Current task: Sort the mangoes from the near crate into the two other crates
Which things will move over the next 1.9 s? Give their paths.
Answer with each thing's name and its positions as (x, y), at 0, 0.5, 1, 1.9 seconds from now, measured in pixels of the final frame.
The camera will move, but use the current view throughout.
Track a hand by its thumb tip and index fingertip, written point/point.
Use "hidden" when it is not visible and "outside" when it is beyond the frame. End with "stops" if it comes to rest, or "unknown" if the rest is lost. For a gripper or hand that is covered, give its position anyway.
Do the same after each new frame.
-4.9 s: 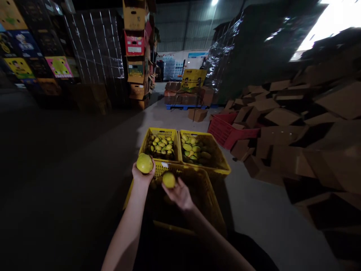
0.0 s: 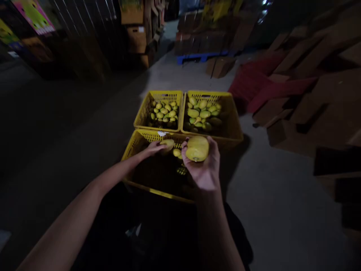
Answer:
round yellow mango: (197, 148) (184, 152) (175, 144) (162, 135)
pale yellow oval mango: (167, 145) (153, 138) (160, 133) (144, 132)
left hand: (166, 147)/(162, 145) (146, 128)/(160, 131) (148, 121)/(158, 120) (140, 127)/(141, 124)
right hand: (207, 134)/(199, 136) (197, 140)/(189, 136) (179, 142)/(180, 137) (170, 138)/(166, 132)

